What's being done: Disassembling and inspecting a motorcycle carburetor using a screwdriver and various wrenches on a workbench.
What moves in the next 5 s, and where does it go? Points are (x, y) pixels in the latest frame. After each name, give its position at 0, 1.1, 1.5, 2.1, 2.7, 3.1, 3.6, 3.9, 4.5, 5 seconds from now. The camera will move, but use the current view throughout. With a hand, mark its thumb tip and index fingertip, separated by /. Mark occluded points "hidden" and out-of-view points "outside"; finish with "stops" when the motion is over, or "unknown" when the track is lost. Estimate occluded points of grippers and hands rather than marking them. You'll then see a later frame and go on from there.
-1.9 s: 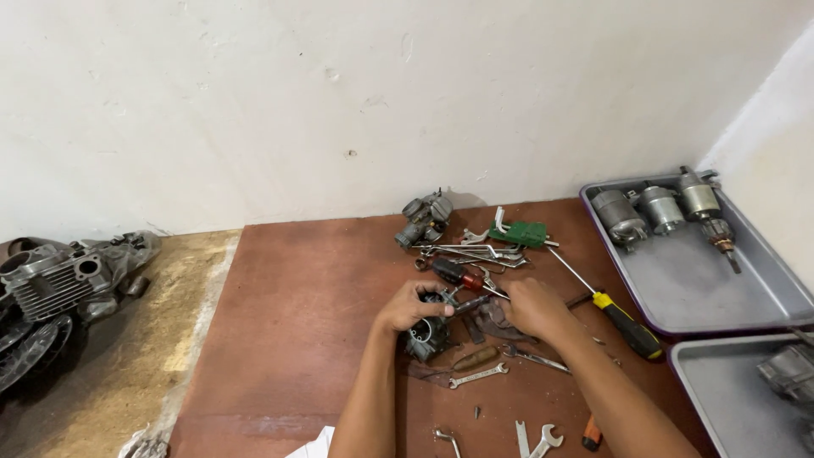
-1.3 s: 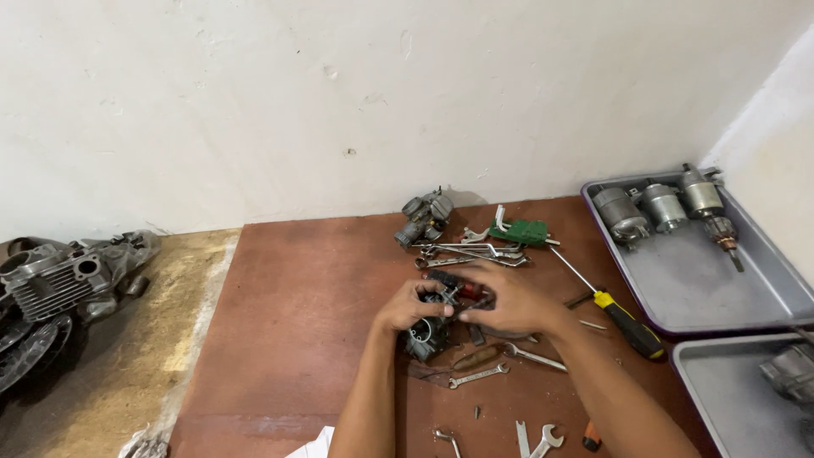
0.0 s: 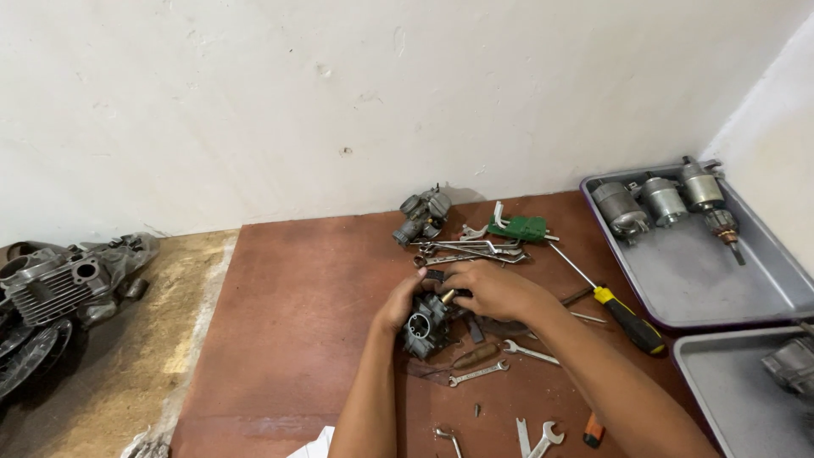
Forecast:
brass throttle slide with spring: (449, 296) (460, 292) hidden hidden hidden (472, 282) (435, 412) (419, 420) (433, 407) (426, 409)
left hand: (428, 268)/(442, 282) (427, 272)/(449, 295) (436, 269)/(442, 282) (424, 266)/(447, 287) (419, 264)/(446, 283) (424, 264)/(453, 287) (415, 263)/(453, 297) (415, 263)/(453, 296) (414, 264)/(452, 296) (415, 265)/(455, 285)
right hand: (460, 304)/(446, 293) (469, 298)/(458, 285) (462, 304)/(450, 293) (454, 298)/(452, 296) (453, 297)/(457, 289) (479, 286)/(483, 274) (437, 409)/(431, 396) (427, 417)/(417, 405) (441, 404)/(430, 387) (436, 360)/(435, 294)

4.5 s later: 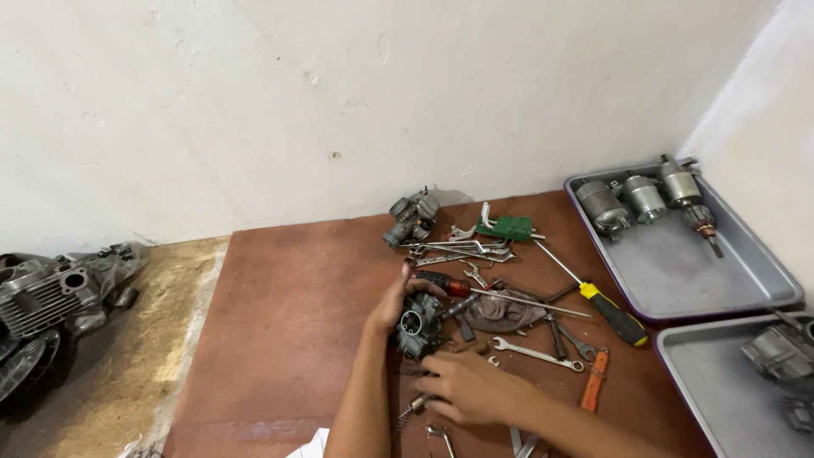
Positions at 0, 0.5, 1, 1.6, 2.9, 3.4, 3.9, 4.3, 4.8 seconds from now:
left hand: (404, 265)/(443, 296) (405, 266)/(446, 285) (376, 263)/(438, 274) (354, 270)/(432, 269) (348, 268)/(425, 270) (357, 270)/(431, 272) (380, 277)/(430, 282) (383, 280)/(431, 284) (391, 282)/(431, 286)
right hand: (432, 402)/(422, 386) (427, 359)/(425, 294) (438, 344)/(423, 302) (435, 357)/(425, 309) (438, 355)/(416, 313) (437, 358)/(416, 311) (417, 403)/(436, 388) (401, 398)/(422, 378) (403, 391)/(419, 373)

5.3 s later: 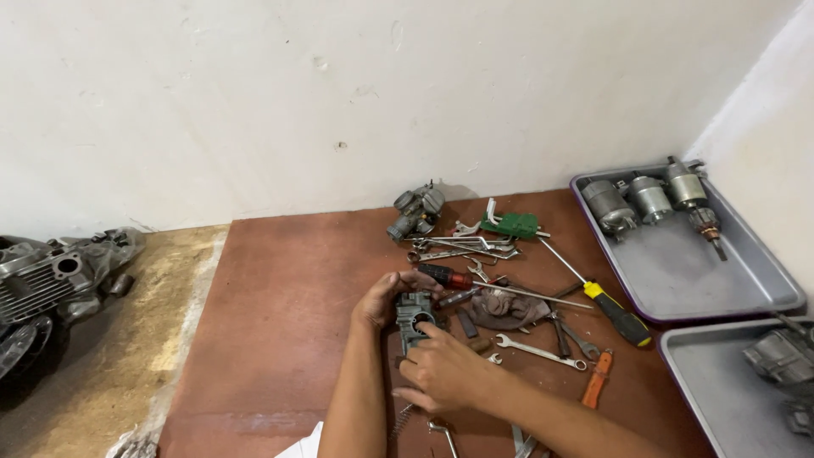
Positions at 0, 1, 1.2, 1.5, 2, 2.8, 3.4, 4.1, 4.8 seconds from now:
small grey sandpaper strip: (467, 324) (467, 324) (467, 324) (467, 324) (467, 324) (467, 324) (459, 318) (448, 310) (432, 321)
left hand: (395, 276)/(432, 280) (406, 273)/(429, 279) (407, 270)/(427, 280) (411, 267)/(426, 276) (413, 269)/(427, 282) (415, 270)/(426, 281) (413, 276)/(433, 280) (413, 274)/(430, 270) (433, 276)/(439, 276)
right hand: (398, 391)/(415, 376) (440, 335)/(438, 309) (464, 327)/(460, 317) (500, 316)/(493, 304) (563, 316)/(552, 303) (516, 360)/(508, 339) (477, 335)/(476, 329) (448, 323)/(440, 311) (443, 344)/(432, 332)

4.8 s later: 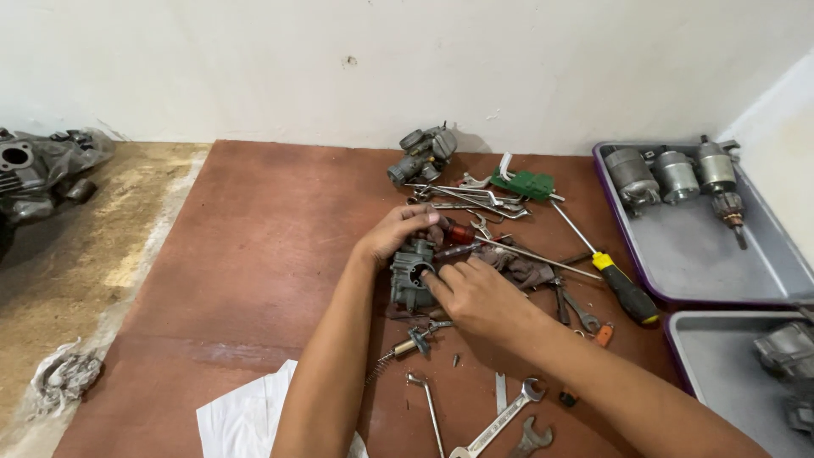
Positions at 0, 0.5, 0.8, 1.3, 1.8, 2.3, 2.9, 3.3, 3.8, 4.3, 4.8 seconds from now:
grey carburetor body: (412, 276) (413, 278) (414, 275) (410, 276) (423, 264) (413, 260) (408, 259) (406, 260) (410, 265) (412, 268) (412, 271)
small grey sandpaper strip: (425, 270) (427, 273) hidden hidden hidden hidden (440, 249) hidden hidden hidden hidden
left hand: (437, 217)/(442, 220) (446, 204)/(454, 221) (435, 172)/(456, 206) (291, 112)/(349, 119) (368, 159)/(403, 173) (445, 222)/(453, 219) (424, 227)/(438, 224) (431, 234)/(445, 230) (437, 240)/(445, 234) (443, 242)/(452, 236) (441, 245)/(451, 238)
right hand: (438, 287)/(428, 273) (434, 293)/(439, 284) (435, 293)/(437, 284) (439, 292)/(431, 281) (445, 265)/(444, 262) (444, 265)/(435, 277) (461, 267)/(448, 263) (450, 277)/(445, 272) (457, 296)/(446, 277) (461, 297)/(443, 286) (465, 298)/(447, 287)

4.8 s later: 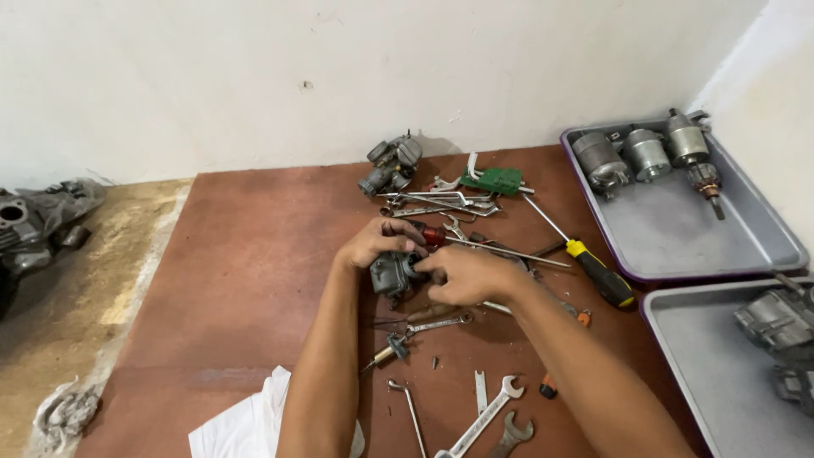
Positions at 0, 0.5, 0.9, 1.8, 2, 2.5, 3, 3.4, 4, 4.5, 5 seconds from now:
right hand: (437, 297)/(422, 288) (428, 284)/(423, 282) (429, 281)/(424, 283) (430, 281)/(422, 272) (431, 278)/(423, 273) (426, 273)/(421, 277) (432, 275)/(427, 274) (427, 274)/(422, 275) (434, 268)/(425, 273) (432, 272)/(434, 278) (445, 270)/(430, 270)

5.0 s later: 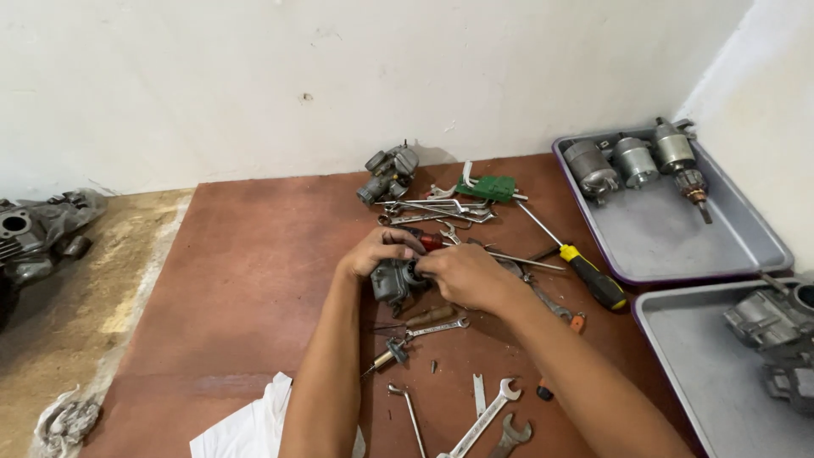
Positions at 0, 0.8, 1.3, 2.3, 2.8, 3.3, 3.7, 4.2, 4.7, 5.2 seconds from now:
grey carburetor body: (394, 281) (395, 279) (394, 279) (398, 282) (400, 281) (396, 259) (406, 246) (405, 263) (391, 263) (390, 264)
left hand: (410, 254)/(420, 247) (409, 251)/(419, 244) (410, 250)/(421, 243) (416, 254)/(428, 248) (419, 255)/(428, 248) (390, 198)/(411, 206) (422, 243)/(424, 206) (416, 270)/(431, 250) (392, 264)/(391, 252) (394, 263)/(389, 252)
right hand: (440, 274)/(426, 275) (440, 274)/(427, 273) (427, 279)/(420, 277) (427, 296)/(423, 296) (429, 295)/(425, 292) (417, 279)/(417, 277) (420, 260)/(417, 263) (430, 293)/(417, 287) (438, 304)/(431, 296) (422, 295)/(413, 284)

